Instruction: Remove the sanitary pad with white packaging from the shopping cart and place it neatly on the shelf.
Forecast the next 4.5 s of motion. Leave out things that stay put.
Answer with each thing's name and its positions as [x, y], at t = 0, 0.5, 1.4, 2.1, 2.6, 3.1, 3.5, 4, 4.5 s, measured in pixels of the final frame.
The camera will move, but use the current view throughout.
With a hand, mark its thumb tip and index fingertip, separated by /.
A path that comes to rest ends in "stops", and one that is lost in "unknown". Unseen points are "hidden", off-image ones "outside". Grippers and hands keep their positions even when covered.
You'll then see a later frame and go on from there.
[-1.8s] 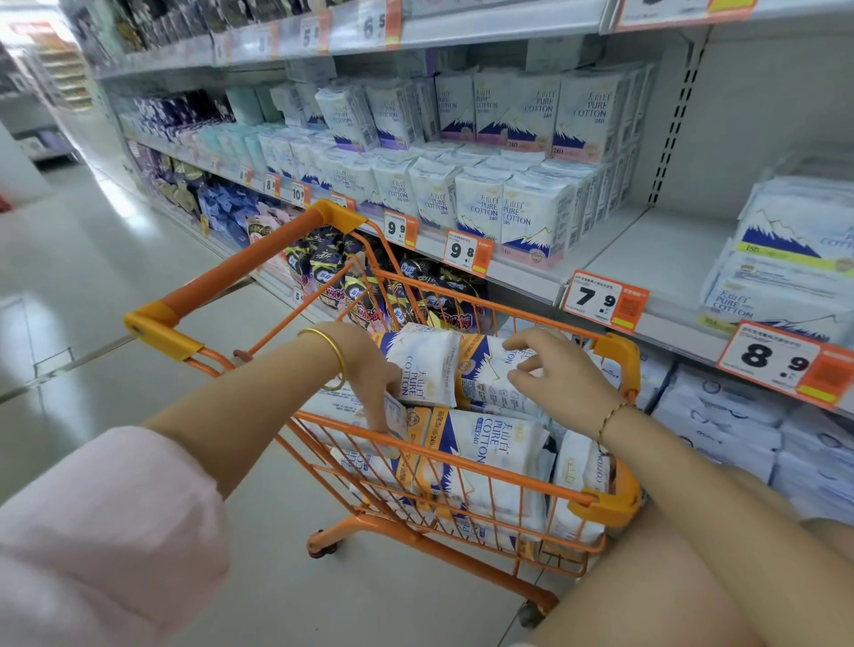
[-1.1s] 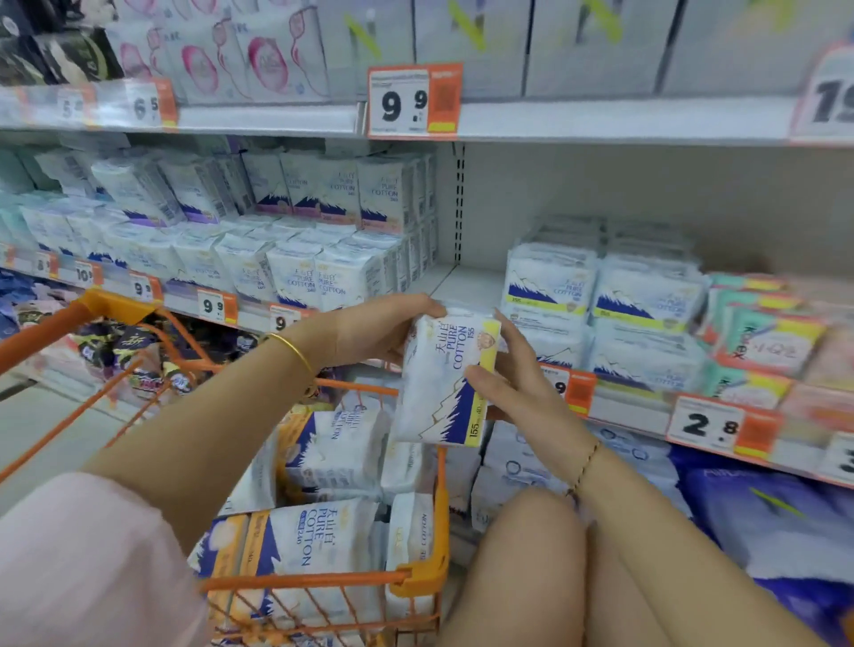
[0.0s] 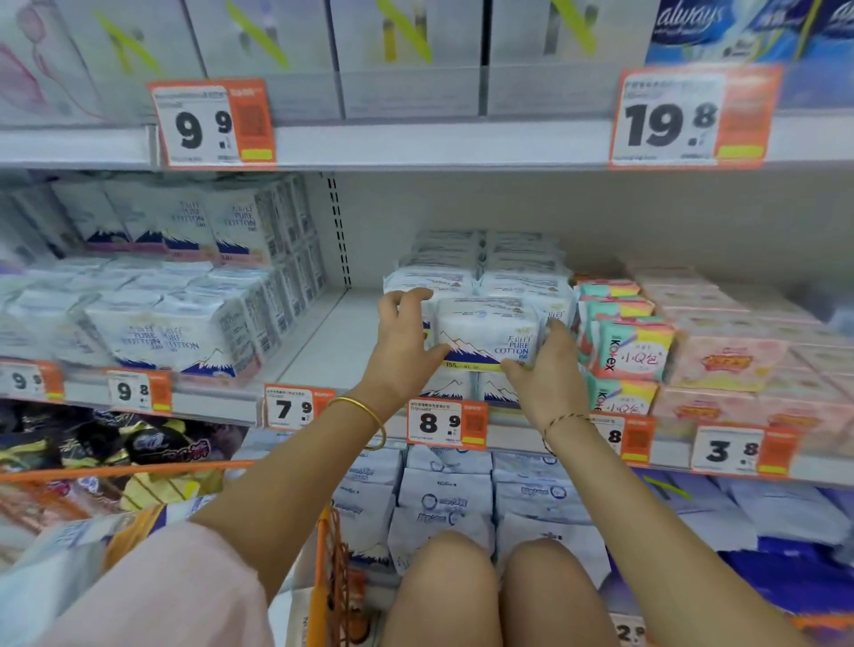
white pad pack with orange stripe: [200, 542] [200, 542] [186, 467] [274, 338] [255, 342] stops
white pad pack with orange stripe: hidden hidden [244, 537] [244, 537] [244, 537] [244, 537] [237, 551] [325, 322] [341, 347]
left hand: [444, 344]/[429, 291] [143, 459]/[162, 418] [156, 454]/[164, 436] [187, 409]/[198, 387] [230, 456]/[239, 465] [203, 576]/[211, 486] [219, 562]/[223, 497] [279, 336]/[271, 284] [280, 322]/[296, 297]
right hand: [509, 354]/[549, 317] [236, 480]/[228, 432] [221, 442]/[233, 427] [276, 345]/[301, 321] [278, 402]/[268, 368] [271, 454]/[251, 432] [262, 452]/[252, 432] [292, 324]/[307, 267] [322, 342]/[322, 299]

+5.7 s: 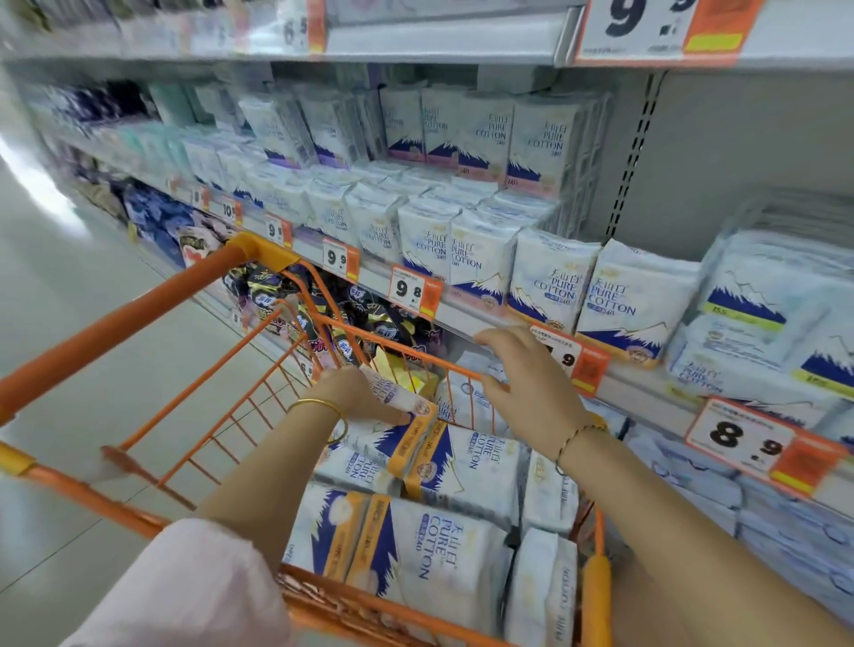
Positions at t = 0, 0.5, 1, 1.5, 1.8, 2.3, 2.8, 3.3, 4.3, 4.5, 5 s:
white pad pack with orange stripe: [387, 414] [489, 323] [593, 171] [566, 236] [561, 232] [573, 232] stops
white pad pack with orange stripe: [550, 494] [550, 494] [550, 494] [550, 494] [550, 494] [550, 494] [550, 483] [600, 361] [656, 217] [648, 233] [644, 240]
left hand: [411, 417]/[351, 387] [500, 329]/[490, 236] [536, 255]/[546, 212] [536, 255]/[545, 225] [508, 253]/[516, 231] [537, 385]/[509, 388] [548, 466]/[522, 482] [595, 260]/[588, 294] [594, 247]/[600, 232] [597, 244]/[603, 226] [582, 246]/[587, 230]
right hand: [485, 365]/[471, 329] [499, 276]/[509, 222] [608, 189]/[628, 139] [594, 228]/[589, 233] [599, 219]/[593, 210] [564, 358]/[539, 337] [577, 388]/[560, 369] [575, 332]/[618, 290] [696, 218]/[701, 180] [692, 229]/[689, 241] [683, 241]/[667, 234]

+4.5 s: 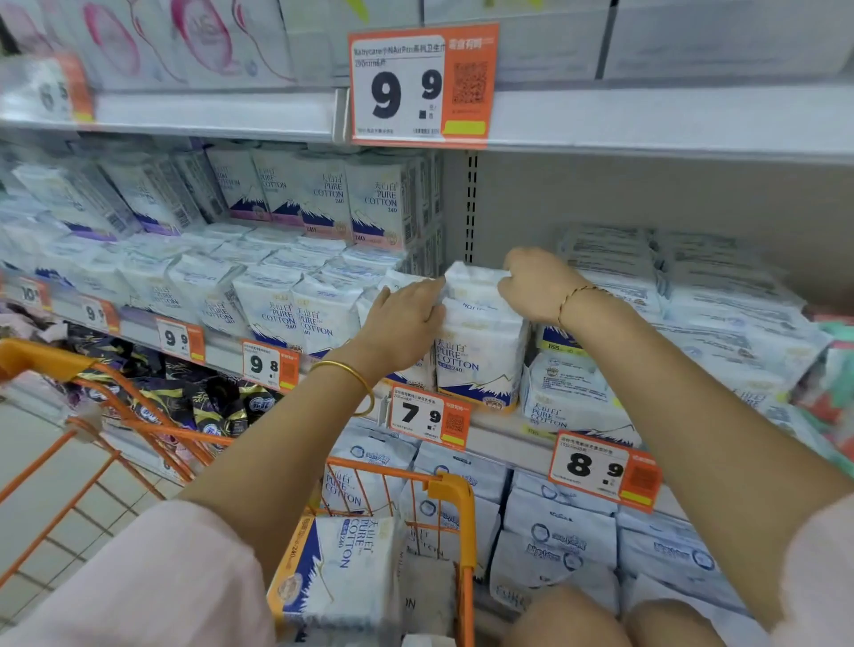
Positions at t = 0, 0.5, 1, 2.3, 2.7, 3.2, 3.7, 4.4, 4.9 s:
white pad pack with orange stripe: [478, 285] [474, 294] [490, 301] stops
white pad pack with orange stripe: [336, 571] [336, 571] [336, 571] [337, 405] [426, 203] [424, 275] stops
white pad pack with orange stripe: [211, 604] [211, 604] [211, 604] [211, 604] [211, 604] [211, 604] [211, 604] [225, 601] [248, 517]
left hand: [437, 300]/[442, 279] [418, 307]/[424, 288] [300, 438]/[293, 464] [312, 409]/[310, 388] [377, 273]/[372, 241] [407, 296]/[414, 293] [259, 390]/[274, 405] [270, 574]/[247, 529] [296, 474]/[274, 446]
right hand: [513, 277]/[512, 290] [505, 291]/[495, 284] [368, 483]/[336, 459] [389, 404]/[405, 348] [466, 231]/[456, 171] [458, 264]/[449, 263] [396, 294]/[372, 267] [358, 471]/[328, 454] [314, 488]/[315, 434]

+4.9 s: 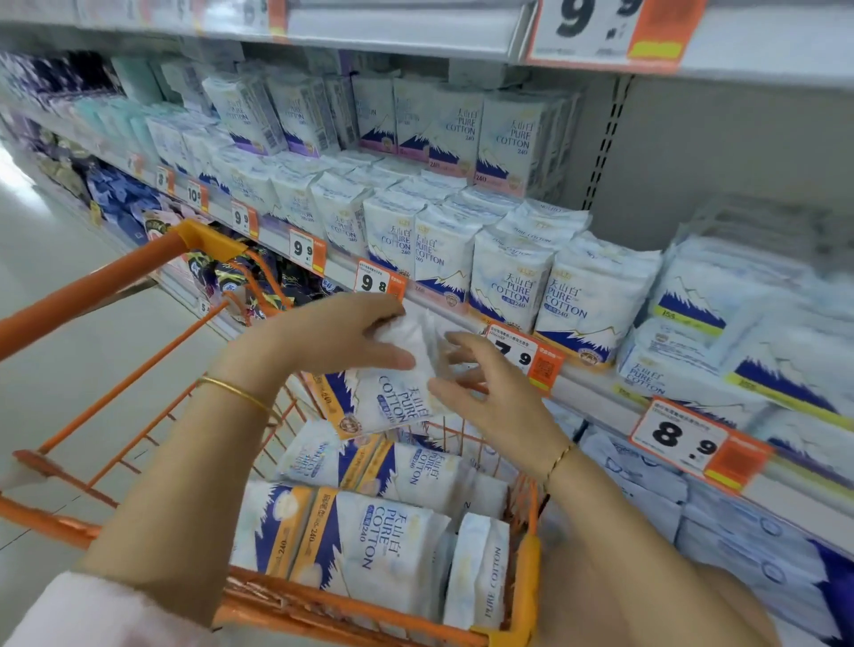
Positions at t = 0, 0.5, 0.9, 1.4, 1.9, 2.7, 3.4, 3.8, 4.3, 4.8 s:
white pad pack with orange stripe: [384, 380] [665, 157] [647, 178] [622, 215] [614, 228] [631, 241] stops
white pad pack with orange stripe: [371, 550] hidden hidden hidden hidden [380, 548] [561, 248] [608, 140] [554, 202] [563, 198]
left hand: [413, 366]/[394, 342] [572, 225]/[558, 182] [601, 247]/[583, 214] [592, 237]/[575, 233] [596, 229]/[581, 202] [426, 528]/[425, 517] [558, 215]/[559, 201] [554, 204]/[558, 195] [567, 223]/[574, 213] [521, 220]/[531, 207]
right hand: [428, 380]/[433, 338] [697, 210]/[684, 129] [683, 189]/[681, 147] [664, 224]/[649, 203] [641, 230]/[627, 223] [478, 397]/[449, 381] [569, 246]/[595, 197] [639, 165]/[643, 89] [575, 204]/[572, 218] [580, 188]/[569, 165]

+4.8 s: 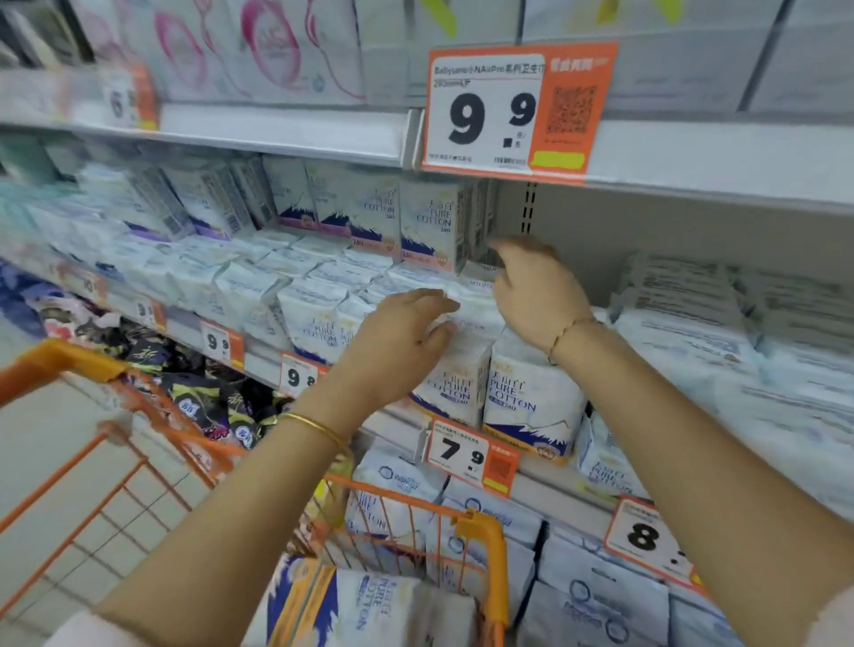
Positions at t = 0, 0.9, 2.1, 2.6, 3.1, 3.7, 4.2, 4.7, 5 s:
white pad pack with orange stripe: hidden outside [580, 255] [555, 264] [561, 287] [572, 324] [572, 324] hidden hidden
white pad pack with orange stripe: outside outside outside outside outside outside outside [547, 292] [526, 223]
left hand: [445, 317]/[454, 299] outside [520, 298]/[525, 271] [539, 311]/[540, 289] [524, 300]/[528, 279] outside/[357, 644] outside/[373, 644] [472, 311]/[458, 260] [507, 283]/[497, 281]
right hand: [503, 275]/[488, 249] [436, 524]/[411, 485] [627, 272]/[598, 219] [569, 269]/[561, 230] [585, 288]/[574, 275] [382, 562]/[353, 535] [385, 547]/[373, 524] [564, 335]/[555, 251] [557, 243]/[539, 207]

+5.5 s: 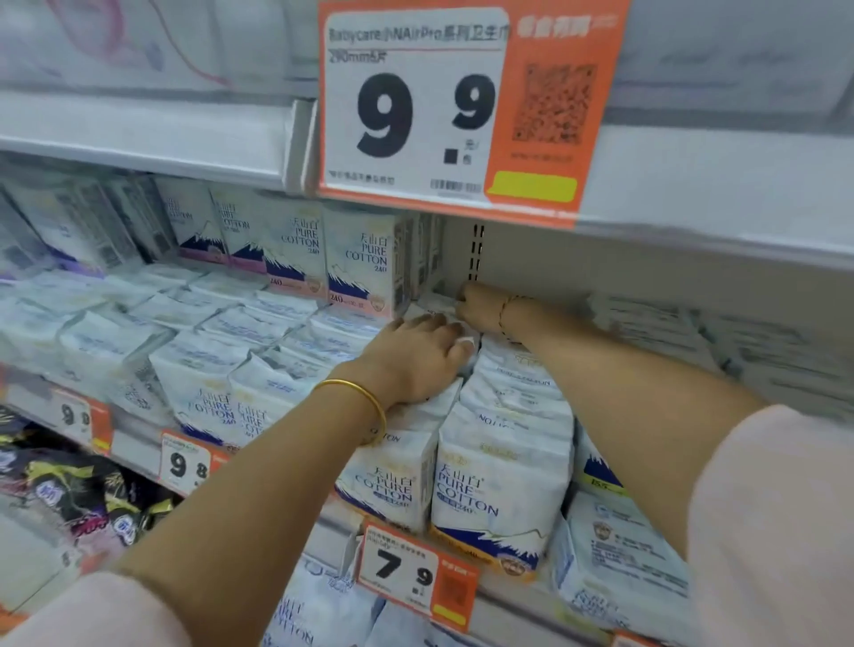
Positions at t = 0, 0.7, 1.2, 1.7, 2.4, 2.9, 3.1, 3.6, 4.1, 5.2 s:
white pad pack with orange stripe: [447, 307] [437, 363] [437, 363] [437, 363] [437, 363] [437, 363] [437, 363] [437, 363] [437, 363] hidden
white pad pack with orange stripe: hidden hidden hidden outside [524, 293] [532, 285] [522, 299] [517, 337] [517, 337] hidden
left hand: [464, 339]/[463, 323] outside outside outside/[262, 548] [487, 315]/[470, 257] [504, 339]/[495, 307] [503, 342]/[496, 311] [474, 378]/[478, 337] outside [361, 570]/[352, 472]
right hand: [464, 304]/[467, 317] outside outside outside/[450, 609] [579, 285]/[560, 236] [552, 299]/[561, 275] [548, 316]/[548, 280] [542, 341]/[506, 314] outside [504, 610]/[549, 501]

